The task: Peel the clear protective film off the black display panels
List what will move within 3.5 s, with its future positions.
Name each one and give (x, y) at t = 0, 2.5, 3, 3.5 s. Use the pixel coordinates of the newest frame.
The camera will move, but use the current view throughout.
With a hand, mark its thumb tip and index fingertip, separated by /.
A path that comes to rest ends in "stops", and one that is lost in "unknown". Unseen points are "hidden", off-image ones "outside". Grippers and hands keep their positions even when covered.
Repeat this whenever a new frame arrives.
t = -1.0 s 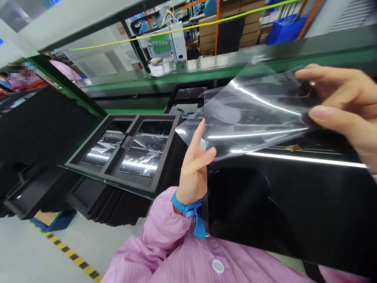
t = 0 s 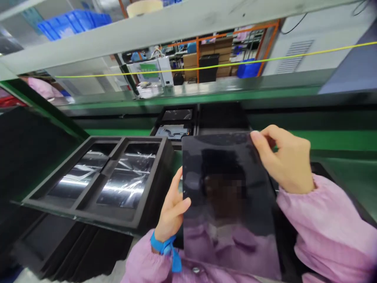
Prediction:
black display panel: (227, 200) (86, 164) (91, 164) (102, 163)
left hand: (192, 194)/(183, 167) (104, 165)/(101, 160) unknown

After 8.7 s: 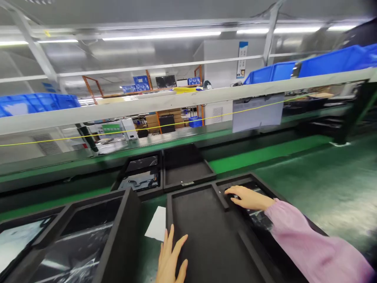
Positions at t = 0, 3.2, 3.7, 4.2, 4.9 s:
black display panel: (259, 220) hidden hidden (191, 238) (202, 247)
clear protective film: (259, 220) hidden hidden (170, 199) (185, 200)

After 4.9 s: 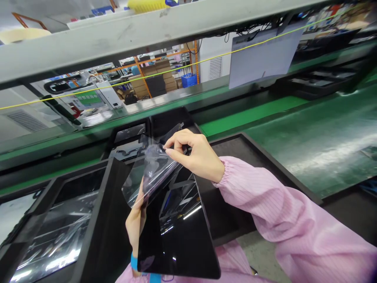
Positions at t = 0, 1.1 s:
black display panel: (176, 208) (165, 194)
clear protective film: (150, 171) (136, 160)
left hand: (147, 197)/(147, 189) (118, 192)/(111, 170)
right hand: (167, 152)/(185, 158) (160, 142)/(176, 149)

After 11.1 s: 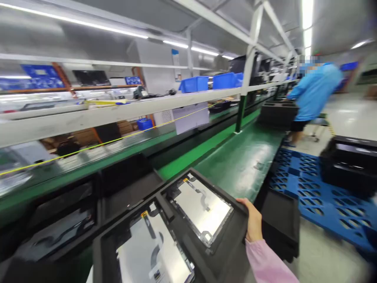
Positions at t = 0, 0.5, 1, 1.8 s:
foam tray with two panels: (174, 236) (179, 235) (176, 232) (170, 226)

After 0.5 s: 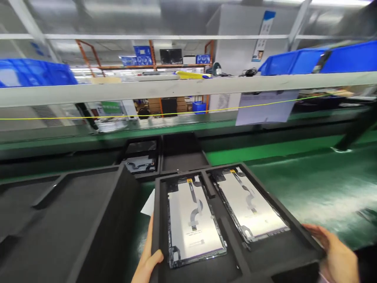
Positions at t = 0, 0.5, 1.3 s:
foam tray with two panels: (224, 220) (222, 215) (218, 208)

